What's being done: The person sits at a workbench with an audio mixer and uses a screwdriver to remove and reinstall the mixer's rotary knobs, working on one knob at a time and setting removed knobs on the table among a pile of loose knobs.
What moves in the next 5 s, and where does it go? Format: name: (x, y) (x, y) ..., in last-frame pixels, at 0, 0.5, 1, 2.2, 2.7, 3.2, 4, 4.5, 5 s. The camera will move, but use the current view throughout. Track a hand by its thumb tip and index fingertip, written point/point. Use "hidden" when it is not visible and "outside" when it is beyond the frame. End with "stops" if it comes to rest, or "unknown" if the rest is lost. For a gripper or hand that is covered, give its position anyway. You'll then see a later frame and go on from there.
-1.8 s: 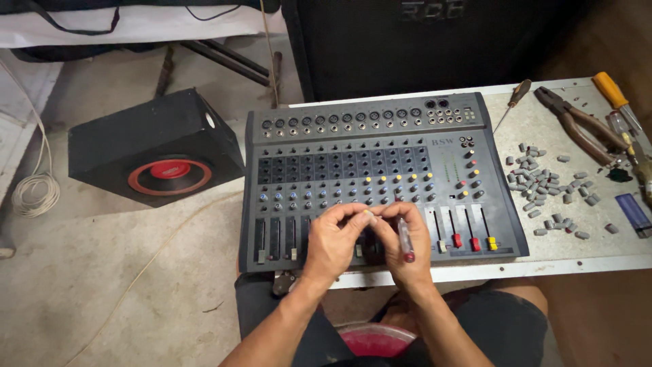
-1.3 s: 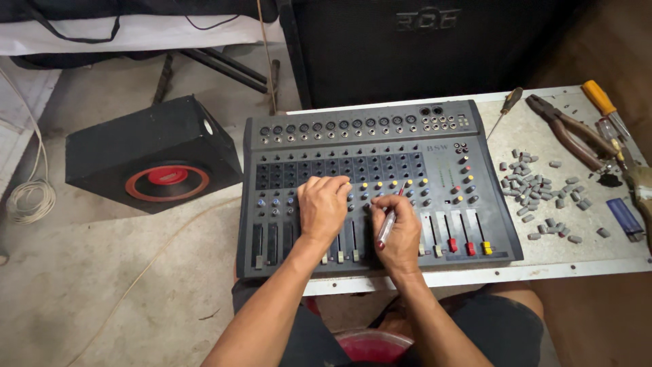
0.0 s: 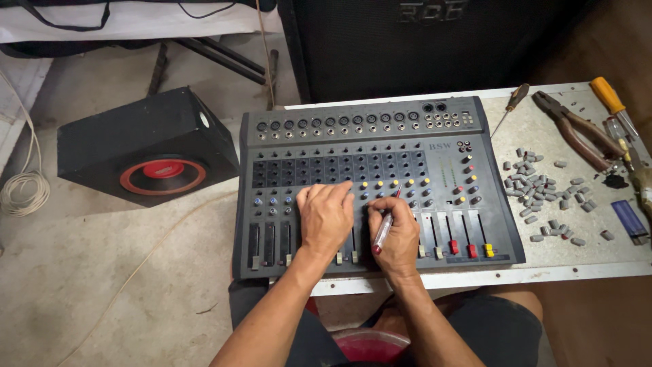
clear screwdriver with red cap: (385, 224) (384, 225) (393, 226) (495, 252) (569, 261) (561, 244) (560, 244) (545, 238) (529, 225)
left hand: (351, 196)/(349, 185) (342, 202)/(350, 188) (342, 201)/(340, 180) (458, 244)/(450, 208) (493, 260)/(492, 220) (505, 262)/(501, 223) (495, 259)/(491, 228) (495, 255)/(491, 229) (494, 254)/(489, 231)
right hand: (373, 207)/(378, 204) (372, 207)/(378, 204) (380, 209)/(383, 208) (486, 231)/(491, 229) (557, 250)/(573, 243) (547, 242)/(558, 230) (558, 231)/(561, 229) (536, 230)/(544, 224) (531, 221)/(531, 210)

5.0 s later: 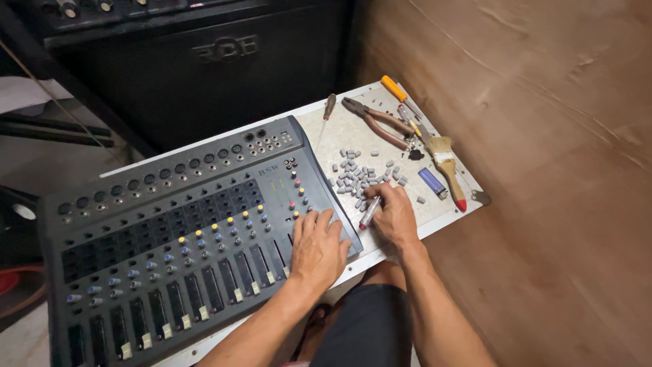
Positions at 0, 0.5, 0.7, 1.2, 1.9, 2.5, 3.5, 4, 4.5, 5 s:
clear screwdriver with red cap: (373, 207) (374, 200) (372, 200) (334, 221) (278, 237) (227, 259) (219, 267) (215, 273) (218, 269) (220, 266)
gray knob with yellow cap: hidden hidden hidden (320, 206) (253, 227) (198, 249) (195, 251) stops
left hand: (348, 245)/(338, 226) (348, 245)/(339, 227) (348, 245)/(339, 227) (313, 231)/(312, 219) (240, 232)/(240, 228) (184, 256)/(185, 247) (189, 257)/(190, 250) (184, 255)/(187, 248) (191, 260)/(190, 247) (191, 262)/(187, 246)
right hand: (374, 202)/(370, 193) (378, 196)/(368, 189) (378, 194)/(370, 189) (322, 211)/(331, 206) (267, 229)/(269, 227) (215, 251)/(217, 247) (206, 256)/(209, 249) (203, 259)/(206, 252) (206, 256)/(210, 249) (205, 254)/(212, 247)

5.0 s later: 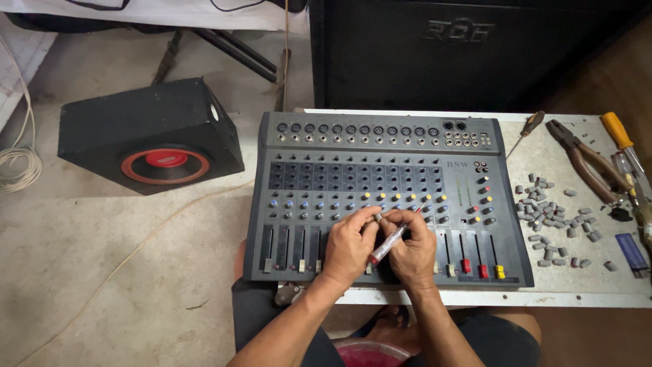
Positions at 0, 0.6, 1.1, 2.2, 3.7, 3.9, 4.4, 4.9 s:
clear screwdriver with red cap: (393, 238) (395, 239) (395, 239) (429, 248) (407, 258) (405, 259) (424, 252) (431, 255)
left hand: (374, 223)/(377, 208) (376, 222)/(376, 211) (375, 219)/(376, 209) (378, 223)/(381, 213) (375, 230)/(384, 218) (376, 231)/(384, 219) (376, 232)/(386, 223) (378, 226)/(381, 217)
right hand: (384, 221)/(391, 218) (384, 221)/(390, 218) (384, 221)/(390, 218) (409, 227)/(402, 213) (387, 236)/(391, 234) (388, 237)/(392, 234) (400, 236)/(397, 238) (407, 237)/(407, 238)

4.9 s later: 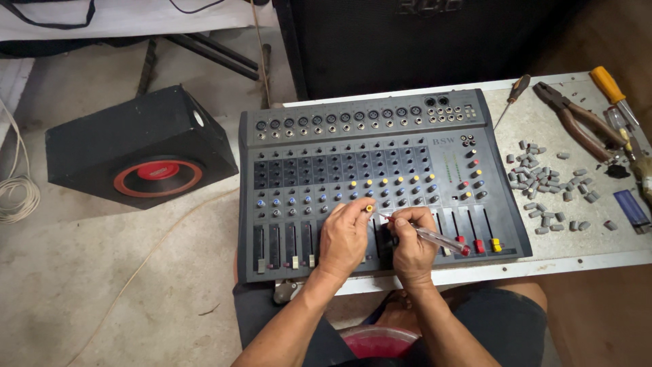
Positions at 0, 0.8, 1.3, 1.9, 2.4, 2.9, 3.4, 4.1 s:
clear screwdriver with red cap: (426, 234) (424, 235) (424, 236) (424, 237) (410, 239) (410, 230) (409, 232) (426, 236)
right hand: (400, 219)/(400, 221) (399, 220)/(398, 220) (397, 220)/(397, 221) (396, 220)/(396, 220) (386, 221)/(388, 220) (385, 214)/(385, 217) (384, 214)/(386, 216) (402, 214)/(397, 210)

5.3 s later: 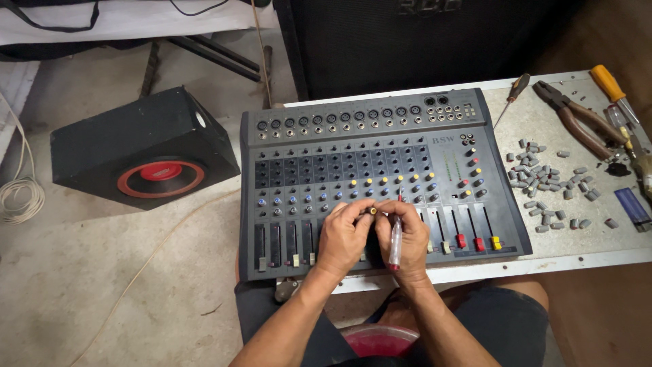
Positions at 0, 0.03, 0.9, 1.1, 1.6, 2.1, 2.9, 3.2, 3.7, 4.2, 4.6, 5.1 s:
clear screwdriver with red cap: (396, 236) (396, 236) (413, 241) (407, 238) (417, 232) (433, 225) (428, 228) (433, 228) (434, 230) (425, 229) (418, 228) (424, 229)
left hand: (369, 215)/(370, 201) (369, 215)/(371, 201) (369, 211)/(372, 198) (370, 213)/(375, 202) (366, 209)/(370, 204) (364, 210)/(369, 204) (356, 209)/(359, 202) (364, 211)/(368, 203) stops
right hand: (379, 214)/(384, 209) (379, 214)/(384, 208) (391, 221)/(389, 216) (388, 218)/(387, 216) (391, 215)/(386, 216) (414, 209)/(404, 215) (408, 211)/(402, 215) (415, 212)/(407, 214) (418, 213)/(409, 215) (404, 212)/(396, 216) (394, 211)/(389, 215) (402, 210)/(395, 215)

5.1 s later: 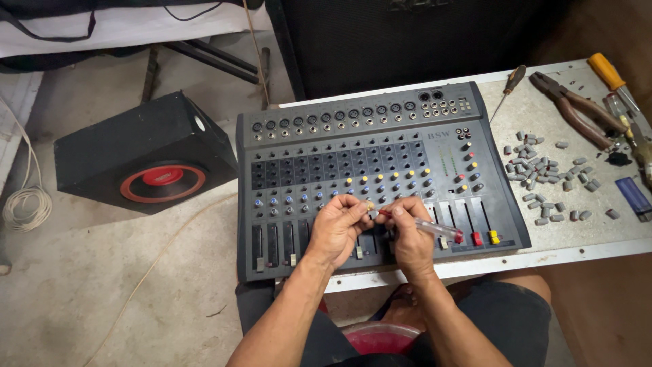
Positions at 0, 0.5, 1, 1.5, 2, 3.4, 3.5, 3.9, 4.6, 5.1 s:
clear screwdriver with red cap: (420, 224) (416, 223) (434, 219) (432, 219) (428, 222) (417, 220) (418, 218) (425, 222) (421, 216) (432, 213)
right hand: (397, 207)/(390, 212) (392, 209)/(386, 213) (419, 203)/(410, 208) (415, 203)/(405, 208) (409, 207)/(401, 210) (386, 212)/(385, 214) (389, 212)/(387, 214) (395, 213)/(394, 213) (391, 211)/(391, 212) (408, 206)/(407, 206)

